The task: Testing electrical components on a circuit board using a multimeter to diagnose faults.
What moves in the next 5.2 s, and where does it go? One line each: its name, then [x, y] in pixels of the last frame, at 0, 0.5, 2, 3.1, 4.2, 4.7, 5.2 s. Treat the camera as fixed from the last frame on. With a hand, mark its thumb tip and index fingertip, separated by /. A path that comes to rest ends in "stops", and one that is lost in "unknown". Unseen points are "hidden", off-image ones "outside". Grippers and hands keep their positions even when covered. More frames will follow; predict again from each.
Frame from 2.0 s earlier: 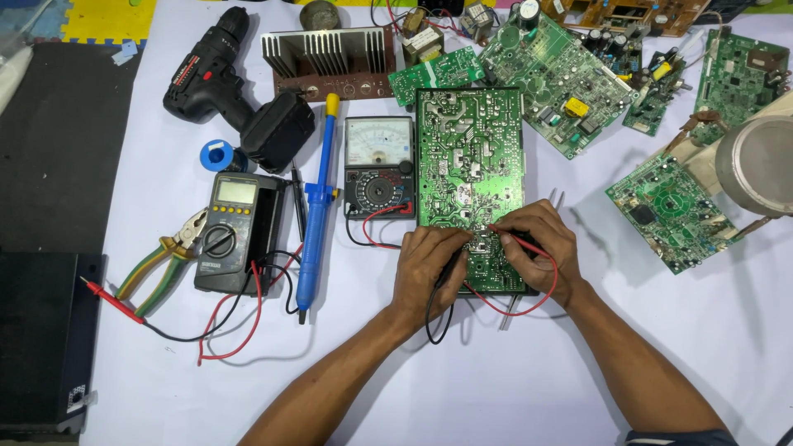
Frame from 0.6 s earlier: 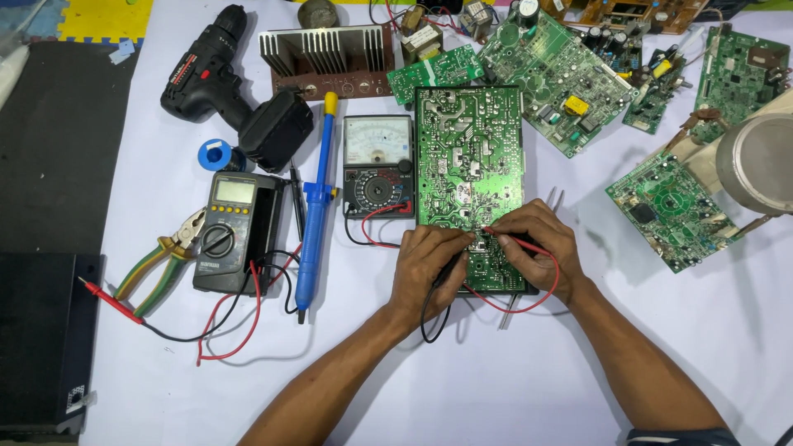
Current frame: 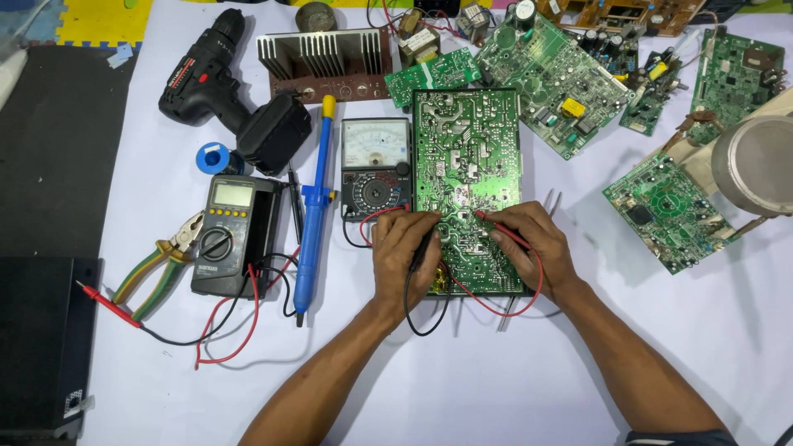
black multimeter test probe: [424, 245] [422, 246] [418, 245] [421, 248] [428, 260] stops
left hand: [438, 231]/[441, 218] [438, 233]/[443, 221] [431, 233]/[432, 222] [435, 236]/[437, 226] [447, 247]/[451, 237] [445, 246]/[449, 238] [450, 250]/[455, 244]

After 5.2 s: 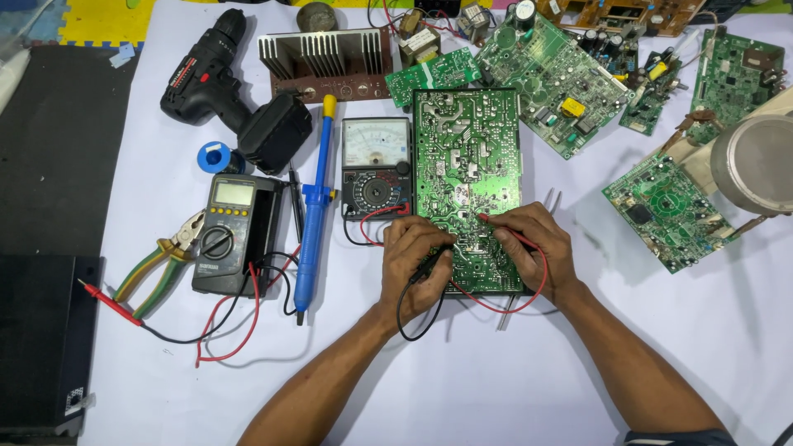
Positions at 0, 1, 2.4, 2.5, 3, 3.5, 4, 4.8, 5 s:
red multimeter test probe: [501, 227] [498, 237] [504, 248] [504, 248] [496, 250] [486, 264] [485, 264] [480, 269] [480, 271]
black multimeter test probe: [429, 261] [427, 257] [427, 258] [422, 256] [418, 254] [403, 253] [400, 251] [389, 249] [386, 251]
left hand: [450, 249]/[455, 242] [448, 245]/[453, 235] [448, 247]/[452, 243] [446, 249]/[450, 246] [443, 259]/[442, 246] [429, 258]/[430, 251] [429, 257]/[429, 250] [415, 259]/[416, 257] [413, 261]/[411, 259]
right hand: [499, 228]/[492, 217] [494, 237]/[490, 228] [489, 246]/[486, 243] [488, 245]/[485, 241] [483, 254]/[482, 243] [471, 264]/[471, 255] [470, 261]/[471, 255] [464, 268]/[462, 261] [464, 272]/[463, 264]

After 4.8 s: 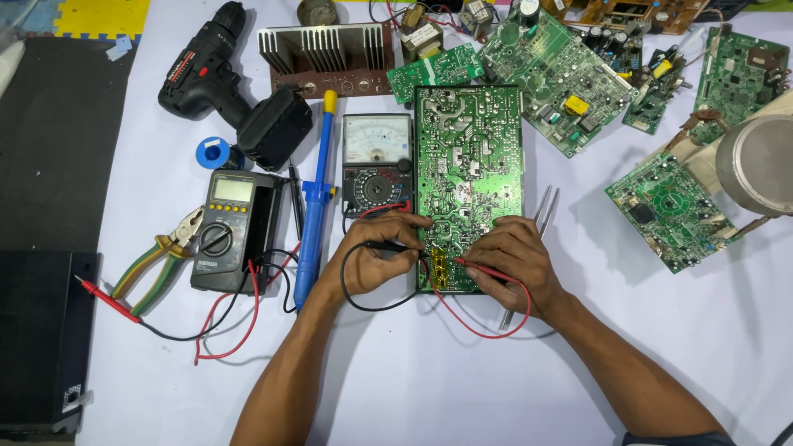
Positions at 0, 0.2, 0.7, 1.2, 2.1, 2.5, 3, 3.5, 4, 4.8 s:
red multimeter test probe: [482, 268] [482, 269] [483, 271] [481, 265] [487, 271] [485, 250] [476, 252] [476, 248] [478, 242] [465, 227]
black multimeter test probe: [390, 247] [388, 248] [386, 251] [388, 250] [387, 250] [396, 237] [398, 239] [398, 239] [406, 239] [422, 237]
left hand: [417, 257]/[417, 255] [414, 259]/[413, 257] [411, 262]/[411, 260] [411, 259]/[411, 259] [412, 260]/[412, 258] [422, 238]/[421, 233] [427, 237]/[428, 232] [428, 237]/[429, 231] [430, 229]/[430, 223] [437, 217]/[438, 215]
right hand: [466, 266]/[464, 259] [466, 271]/[465, 262] [466, 272]/[464, 264] [467, 265]/[463, 256] [471, 268]/[469, 263] [473, 251]/[468, 237] [466, 258]/[459, 235] [467, 255]/[459, 232] [473, 249]/[463, 226] [456, 221]/[446, 211]

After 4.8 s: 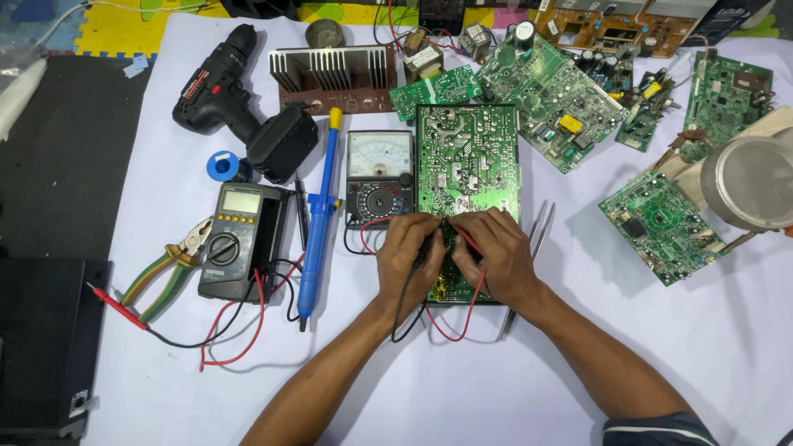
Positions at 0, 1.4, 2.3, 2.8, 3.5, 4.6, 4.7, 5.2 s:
red multimeter test probe: [466, 238] [468, 222] [466, 211] [464, 209] [467, 210] [469, 215] [468, 215] [477, 211]
left hand: [439, 229]/[440, 226] [436, 229]/[437, 222] [434, 223]/[434, 214] [430, 220]/[430, 209] [431, 221]/[429, 210] [433, 224]/[433, 214] stops
right hand: [457, 233]/[448, 223] [461, 222]/[456, 209] [453, 214]/[452, 199] [451, 208]/[451, 197] [456, 208]/[451, 195] [458, 212]/[454, 203] [458, 212]/[454, 203] [465, 206]/[461, 198]

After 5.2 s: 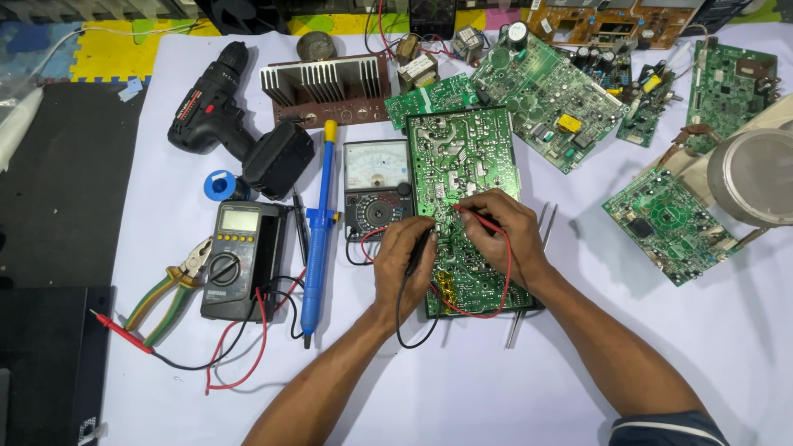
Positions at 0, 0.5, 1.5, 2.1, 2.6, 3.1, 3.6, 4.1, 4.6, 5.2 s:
red multimeter test probe: [477, 218] [491, 208] [502, 218] [507, 222] stops
right hand: [464, 213]/[460, 205] [478, 204]/[474, 196] [490, 211]/[486, 212] [494, 216]/[490, 221] [494, 213]/[491, 221] [492, 215]/[488, 221] [497, 212]/[493, 221] stops

